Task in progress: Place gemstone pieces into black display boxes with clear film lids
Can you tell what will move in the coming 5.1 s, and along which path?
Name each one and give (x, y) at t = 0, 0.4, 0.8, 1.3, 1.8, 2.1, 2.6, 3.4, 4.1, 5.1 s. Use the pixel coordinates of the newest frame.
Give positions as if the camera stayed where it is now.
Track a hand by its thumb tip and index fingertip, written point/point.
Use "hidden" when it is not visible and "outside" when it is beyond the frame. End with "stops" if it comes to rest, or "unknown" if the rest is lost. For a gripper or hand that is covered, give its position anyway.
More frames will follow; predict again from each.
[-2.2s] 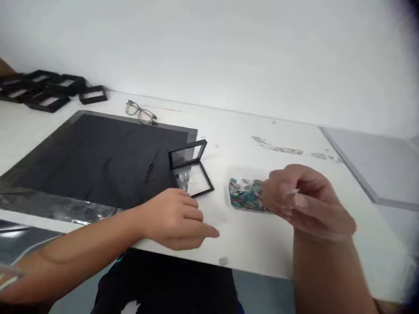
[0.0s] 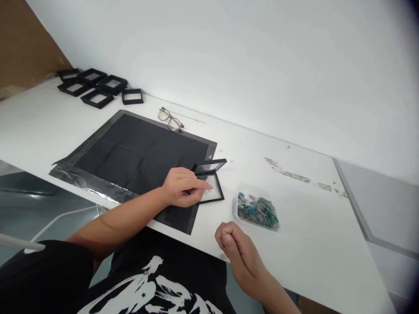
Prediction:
clear plastic tub of green gemstone pieces: (256, 210) (256, 210) (260, 206) (262, 206) (262, 205) (262, 205) (262, 205) (262, 205) (262, 205) (270, 210)
small pale translucent piece: (235, 220) (227, 209) (214, 192) (218, 188) (214, 190) (213, 189) (212, 189) hidden hidden hidden
left hand: (203, 186)/(211, 188) (203, 185)/(211, 187) (196, 179)/(206, 175) (195, 185)/(208, 175) (196, 186)/(206, 170) (197, 187)/(209, 180) (201, 190)/(207, 192) (201, 199)/(198, 203) (264, 250)/(255, 243) (276, 235)/(271, 221)
right hand: (223, 233)/(222, 247) (231, 205)/(225, 213) (216, 193)/(214, 195) (218, 188)/(219, 194) (217, 191)/(215, 192) (216, 188)/(216, 193) (215, 186)/(216, 194) (296, 214)/(296, 205) (295, 201)/(292, 191) (293, 207)/(281, 200)

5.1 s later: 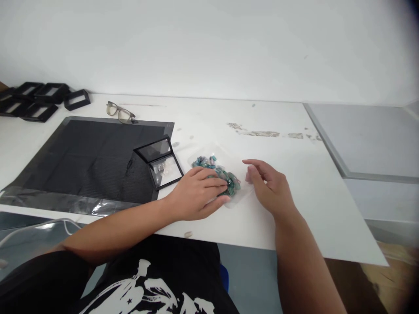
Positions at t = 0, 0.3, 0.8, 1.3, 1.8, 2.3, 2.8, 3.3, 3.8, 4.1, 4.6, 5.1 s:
clear plastic tub of green gemstone pieces: (217, 176) (219, 179) (216, 185) stops
left hand: (228, 200)/(228, 188) (228, 180)/(209, 174) (221, 178)/(206, 171) (207, 164)/(215, 165) (205, 162)/(203, 145) (204, 165)/(198, 156) (215, 186)/(206, 192) (208, 181)/(209, 183) (198, 177)/(202, 179) (201, 177)/(200, 177) (200, 180)/(198, 180) (210, 192)/(224, 164)
right hand: (249, 167)/(242, 164) (242, 171)/(242, 161) (243, 172)/(240, 166) (244, 172)/(240, 169) (246, 172)/(241, 170) (246, 172)/(242, 170) (247, 172)/(243, 171) (242, 179)/(241, 176) (243, 179)/(242, 177) (243, 178)/(242, 178) (243, 177)/(242, 178) (248, 175)/(246, 177)

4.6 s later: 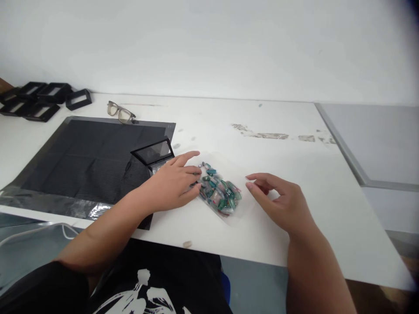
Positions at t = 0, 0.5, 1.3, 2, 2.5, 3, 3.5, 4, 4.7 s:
left hand: (202, 186)/(199, 185) (211, 205)/(229, 172) (206, 184)/(209, 184) (216, 194)/(210, 192) (226, 224)/(216, 206) (225, 220)/(206, 201) (225, 218)/(206, 195) (222, 213)/(213, 197) (222, 214)/(207, 204)

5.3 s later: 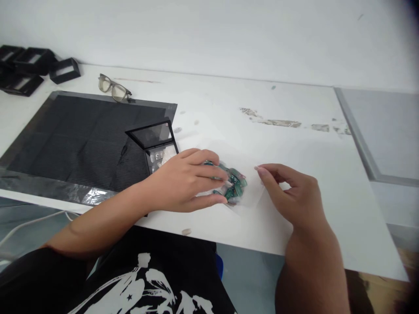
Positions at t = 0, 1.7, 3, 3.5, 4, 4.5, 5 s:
small translucent piece with white heart: hidden hidden (264, 199) (261, 200) (257, 202) (260, 204) (184, 163)
right hand: (260, 172)/(257, 175) (293, 166)/(299, 150) (297, 153)/(302, 148) (274, 187)/(285, 161) (240, 206)/(262, 194) (241, 202)/(257, 184) (187, 166)/(182, 159)

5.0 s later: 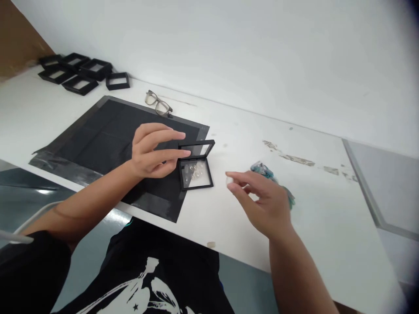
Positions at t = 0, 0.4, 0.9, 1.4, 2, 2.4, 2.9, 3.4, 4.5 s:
black display box with clear film lid: (196, 165) (196, 165) (193, 163) (197, 165) (196, 166) (196, 165) (191, 164) (196, 172) (144, 150)
small translucent piece with white heart: (229, 181) (205, 176) (202, 174) (202, 174) (202, 174) (202, 174) hidden hidden hidden
left hand: (179, 160)/(182, 154) (179, 150)/(182, 135) (185, 156)/(189, 132) (187, 155)/(187, 154) (187, 156)/(187, 154) (188, 157)/(187, 155) (184, 160)/(200, 148) (191, 206)/(206, 179) (148, 164)/(162, 155)
right hand: (231, 184)/(225, 177) (206, 179)/(204, 174) (210, 178)/(211, 165) (211, 172)/(209, 171) (207, 174)/(207, 173) (207, 174)/(206, 171) (216, 172)/(230, 142) (209, 187)/(206, 185) (205, 188)/(209, 195)

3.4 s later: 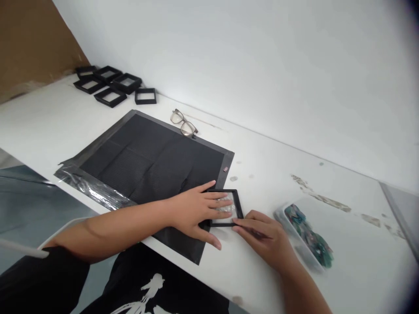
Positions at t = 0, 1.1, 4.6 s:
black display box with clear film lid: (224, 208) (175, 174) (35, 95)
black display box with clear film lid: (110, 97) (110, 97) (104, 115)
left hand: (217, 248)/(233, 216) (170, 188)/(184, 178) (111, 121)/(109, 114)
right hand: (236, 225)/(232, 222) (233, 228)/(236, 234) unknown

